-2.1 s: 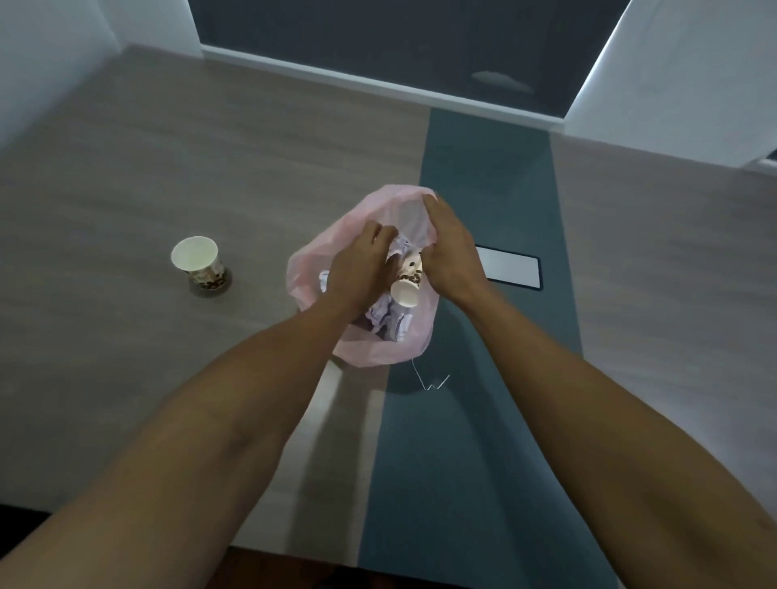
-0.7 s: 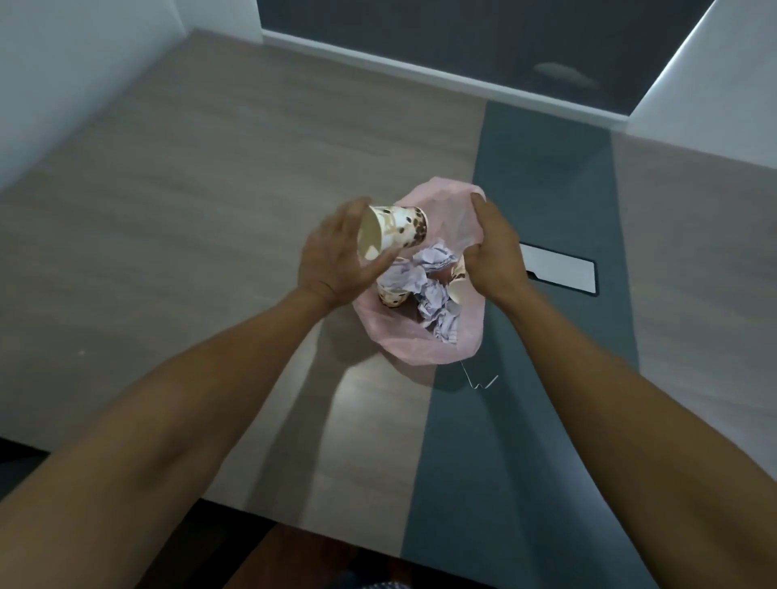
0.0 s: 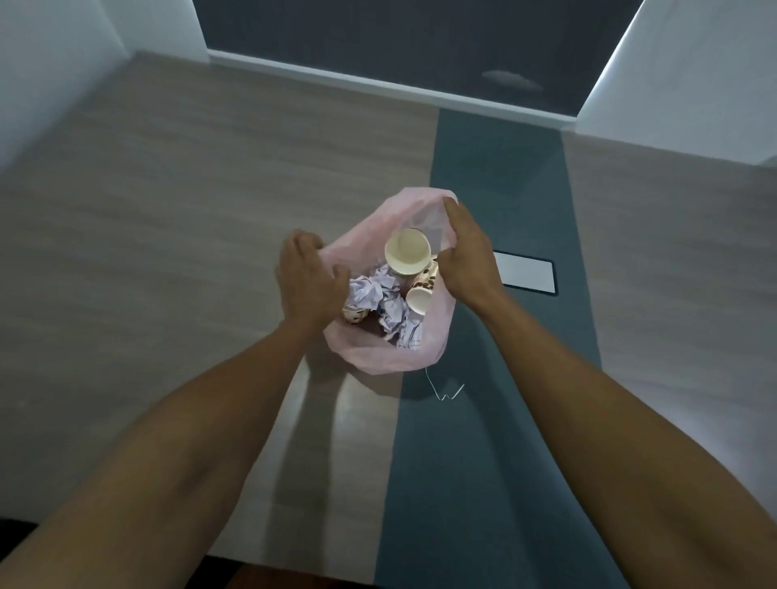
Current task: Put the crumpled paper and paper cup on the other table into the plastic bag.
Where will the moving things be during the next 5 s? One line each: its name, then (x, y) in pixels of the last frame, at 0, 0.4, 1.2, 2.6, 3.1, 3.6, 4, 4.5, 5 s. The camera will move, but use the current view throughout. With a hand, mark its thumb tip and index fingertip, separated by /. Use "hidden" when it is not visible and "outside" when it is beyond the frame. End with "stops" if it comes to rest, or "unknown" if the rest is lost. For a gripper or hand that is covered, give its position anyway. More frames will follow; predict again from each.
pink plastic bag: (388, 283) (391, 279) (304, 291) (289, 387) (284, 392) stops
patterned paper cup: (408, 253) (408, 253) (349, 274) (307, 360) (314, 347) stops
left hand: (336, 269)/(317, 248) (312, 289)/(317, 298) (151, 320)/(169, 289) outside outside outside outside outside outside
right hand: (448, 252)/(449, 200) (462, 249)/(460, 195) (399, 290)/(386, 240) outside/(166, 533) outside outside outside outside outside

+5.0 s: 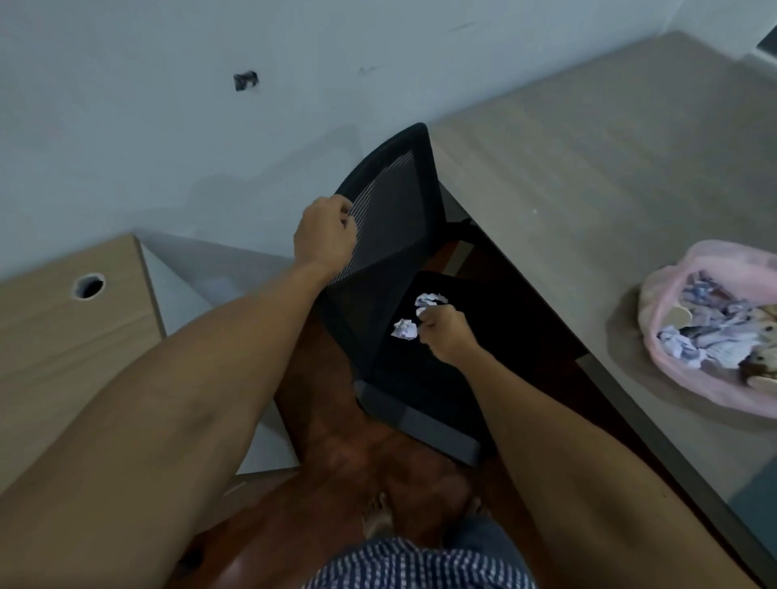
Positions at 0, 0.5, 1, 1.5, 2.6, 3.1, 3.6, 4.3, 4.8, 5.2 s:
crumpled white paper ball: (404, 329) (404, 329) (404, 329) (416, 326) (740, 326) (763, 327) (742, 343) hidden hidden hidden
crumpled white paper ball: (429, 302) (429, 302) (429, 302) (441, 303) outside outside outside hidden hidden hidden
left hand: (345, 215)/(348, 208) (412, 288)/(403, 275) (419, 341)/(407, 318) (422, 338)/(416, 318) (734, 353)/(730, 305) (755, 350)/(749, 309) (737, 354)/(734, 310) (482, 307)/(477, 286) (345, 245)/(334, 211) (327, 246)/(328, 209)
right hand: (432, 332)/(430, 340) (483, 316)/(479, 313) (446, 320)/(435, 293) (446, 314)/(432, 301) outside outside outside (568, 353)/(565, 340) (417, 421)/(431, 383) (417, 436)/(410, 402)

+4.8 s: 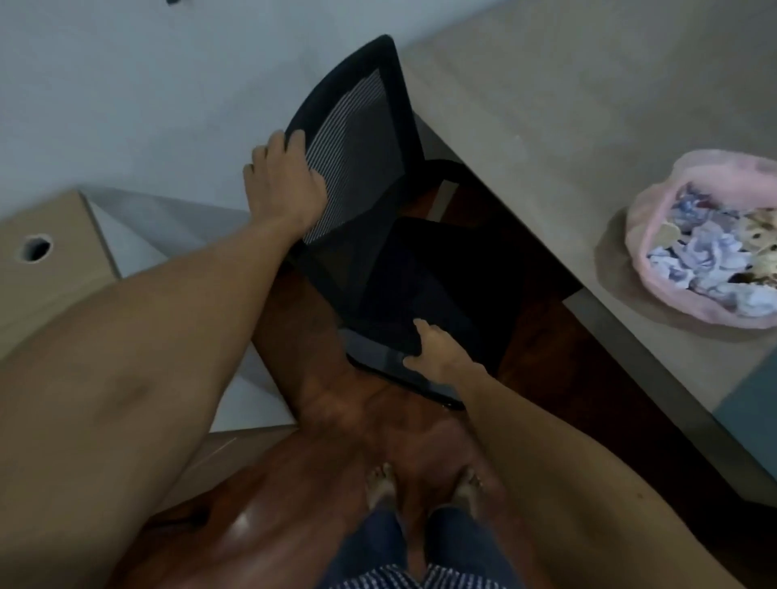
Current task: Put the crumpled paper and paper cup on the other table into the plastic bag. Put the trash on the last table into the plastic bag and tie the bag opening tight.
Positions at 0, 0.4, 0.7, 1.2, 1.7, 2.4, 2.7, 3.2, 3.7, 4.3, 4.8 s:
pink plastic bag: (710, 240) (710, 240) (710, 240) (710, 240) (710, 240) (710, 240) (710, 240) (710, 240) (709, 240) (662, 248) (651, 102)
black mesh office chair: (382, 237) (381, 232) (388, 235) (430, 265) (433, 260) (497, 282) (524, 296) stops
left hand: (310, 171)/(294, 133) (290, 176)/(287, 132) (306, 183)/(299, 156) (395, 207)/(373, 214) (400, 175)/(379, 177) (490, 190)/(470, 184) (536, 226)/(513, 216) (589, 204)/(567, 217) (723, 235)/(717, 223) (680, 219)/(687, 167) (702, 81)/outside
right hand: (404, 360)/(417, 323) (406, 377)/(398, 345) (425, 387)/(417, 348) (453, 371)/(474, 336) (447, 356)/(462, 333) (595, 343)/(614, 340) (654, 348)/(678, 356) (728, 362)/(717, 346) outside outside outside

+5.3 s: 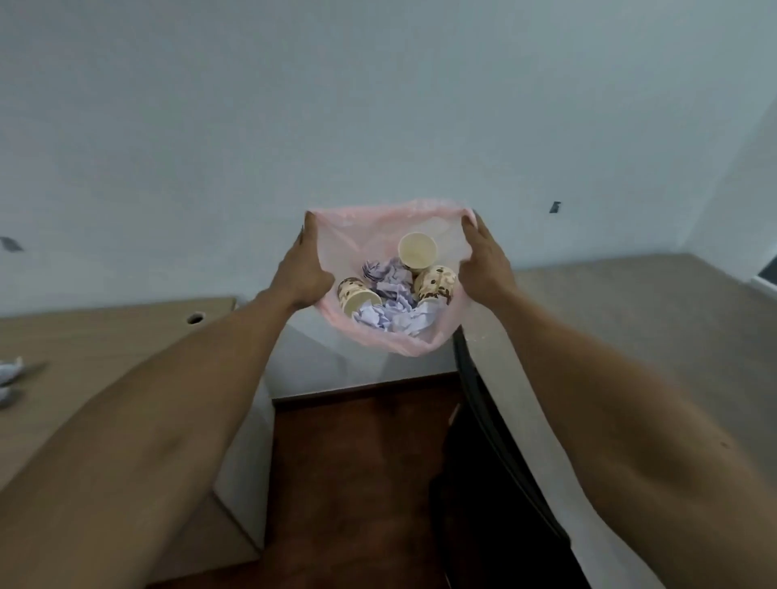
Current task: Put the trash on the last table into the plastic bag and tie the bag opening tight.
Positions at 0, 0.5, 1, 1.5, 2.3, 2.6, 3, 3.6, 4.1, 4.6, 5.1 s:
pink plastic bag: (392, 277) (141, 350) (59, 365) (59, 321) (60, 348) (50, 353) (55, 357) (57, 357) (44, 356) (41, 353) (56, 355)
patterned paper cup: (418, 251) (150, 321) (65, 336) (64, 290) (26, 315) stops
crumpled white paper ball: hidden outside outside outside outside outside outside outside (21, 339) (45, 341) (45, 341)
left hand: (325, 276)/(305, 210) (52, 365)/(7, 300) outside outside outside outside outside outside (9, 348)/(16, 330) outside outside
right hand: (475, 268)/(466, 216) (223, 319)/(206, 270) (134, 328)/(116, 287) (119, 294)/(109, 258) (105, 327)/(102, 307) (73, 317)/(87, 290) (79, 296)/(90, 295) (72, 301)/(87, 302) (57, 297)/(72, 302) (47, 291)/(66, 299) (77, 294)/(84, 298)

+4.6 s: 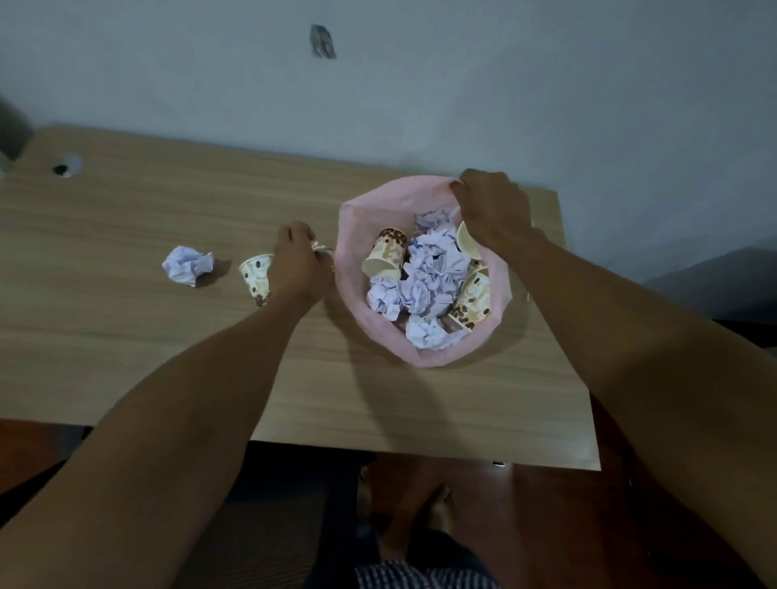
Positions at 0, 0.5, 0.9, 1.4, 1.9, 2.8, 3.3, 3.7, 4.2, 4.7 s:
pink plastic bag: (422, 270) (425, 269) (426, 269) (415, 273) (404, 273) (404, 276) (333, 235) (303, 245) stops
patterned paper cup: (469, 240) (469, 240) (469, 240) hidden hidden hidden (379, 201) (340, 194) stops
crumpled white paper ball: (317, 251) (314, 221) (414, 248) (391, 260) (391, 260) hidden hidden hidden hidden hidden
patterned paper cup: (259, 278) (259, 278) (259, 278) (259, 278) (295, 233) (412, 260) (342, 247) (315, 257) stops
crumpled white paper ball: (187, 265) (187, 265) (187, 265) (187, 265) (187, 265) (187, 265) (187, 265) (187, 265) (188, 259) (282, 200)
left hand: (319, 256)/(308, 239) (322, 236)/(307, 218) (421, 268)/(409, 232) (308, 268)/(288, 242) (324, 255)/(258, 220) (335, 278)/(324, 243) (248, 243)/(238, 179) (194, 264)/(181, 256) (196, 264)/(194, 256) (294, 218)/(271, 194)
right hand: (460, 180)/(468, 193) (484, 189)/(483, 193) (475, 183)/(478, 195) (441, 189)/(452, 204) (418, 184)/(427, 197) (446, 211)/(453, 211) (390, 129)/(399, 134) (335, 138)/(350, 142) (333, 143)/(349, 149) (328, 136)/(342, 141)

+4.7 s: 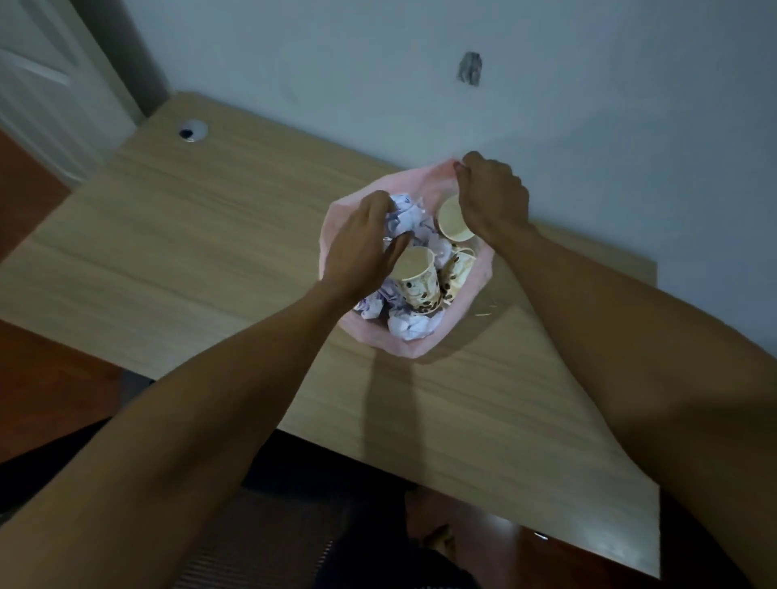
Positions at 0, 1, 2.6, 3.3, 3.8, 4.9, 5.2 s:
pink plastic bag: (408, 257) (419, 260) (463, 231) (474, 231) (475, 240) (479, 268) (472, 270)
crumpled white paper ball: (402, 215) (405, 232) hidden hidden hidden hidden hidden
left hand: (411, 236)/(394, 208) (325, 197)/(323, 203) (291, 121)/(288, 105) (300, 112)/(317, 101) (323, 95)/(312, 102) (486, 171)/(481, 181) (480, 214)/(479, 189)
right hand: (463, 164)/(471, 170) (488, 229)/(508, 215) (669, 214)/(694, 199) (711, 193)/(703, 165) (720, 185)/(708, 195) (535, 222)/(536, 188) (534, 204)/(522, 224)

